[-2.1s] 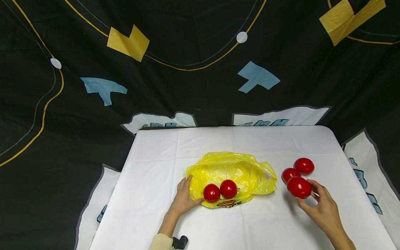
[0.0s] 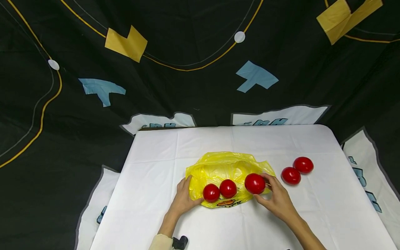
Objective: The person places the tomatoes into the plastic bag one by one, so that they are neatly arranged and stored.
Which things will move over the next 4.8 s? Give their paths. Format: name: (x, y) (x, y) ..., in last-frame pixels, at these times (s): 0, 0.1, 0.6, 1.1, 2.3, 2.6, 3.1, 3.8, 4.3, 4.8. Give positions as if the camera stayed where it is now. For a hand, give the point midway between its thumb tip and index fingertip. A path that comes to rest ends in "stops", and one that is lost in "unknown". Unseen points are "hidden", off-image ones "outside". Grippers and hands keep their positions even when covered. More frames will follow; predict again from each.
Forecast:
red tomato: (255, 183) (254, 183) (251, 183) (247, 183) stops
right hand: (252, 184) (251, 184) (248, 184) (244, 183) stops

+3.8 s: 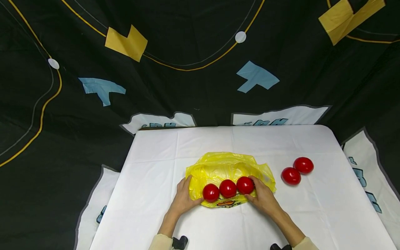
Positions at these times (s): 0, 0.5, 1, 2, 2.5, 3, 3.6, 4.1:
right hand: (242, 185) (242, 185) (242, 185) (245, 184) (255, 185) (272, 186) (286, 186) (291, 184)

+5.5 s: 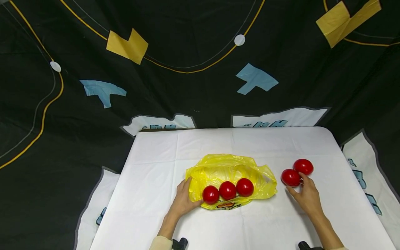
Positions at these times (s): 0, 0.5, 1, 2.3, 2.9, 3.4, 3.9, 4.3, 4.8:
red tomato: (291, 178) (291, 178) (290, 179) (293, 182) (292, 178) (285, 174) (276, 172) (265, 172) (252, 174)
right hand: (288, 180) (288, 179) (287, 181) (289, 183) (289, 180) (282, 176) (272, 173) (262, 173) (248, 174)

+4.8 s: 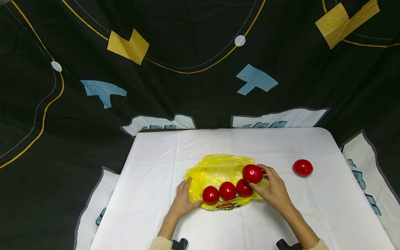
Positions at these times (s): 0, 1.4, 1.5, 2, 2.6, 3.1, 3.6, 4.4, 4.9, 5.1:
red tomato: (252, 174) (227, 177) (225, 177) (222, 177) (218, 177) stops
right hand: (248, 174) (223, 176) (221, 176) (218, 177) (215, 177) stops

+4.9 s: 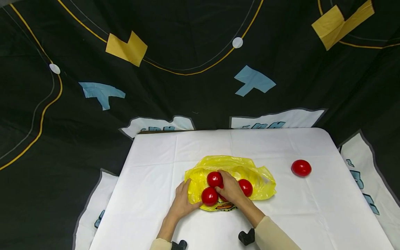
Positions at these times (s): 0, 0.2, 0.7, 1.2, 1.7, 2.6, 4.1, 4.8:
right hand: (212, 178) (213, 178) (219, 177) (226, 177) (246, 173) (277, 177) (301, 173) (299, 171)

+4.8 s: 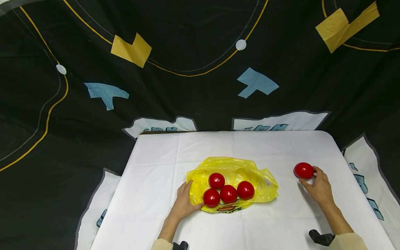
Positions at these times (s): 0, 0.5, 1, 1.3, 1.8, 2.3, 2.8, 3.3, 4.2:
red tomato: (304, 171) (304, 171) (304, 172) (304, 174) (303, 178) (302, 179) (291, 177) (283, 178) (251, 180)
right hand: (302, 174) (301, 172) (301, 172) (300, 174) (299, 178) (297, 179) (287, 176) (278, 178) (246, 180)

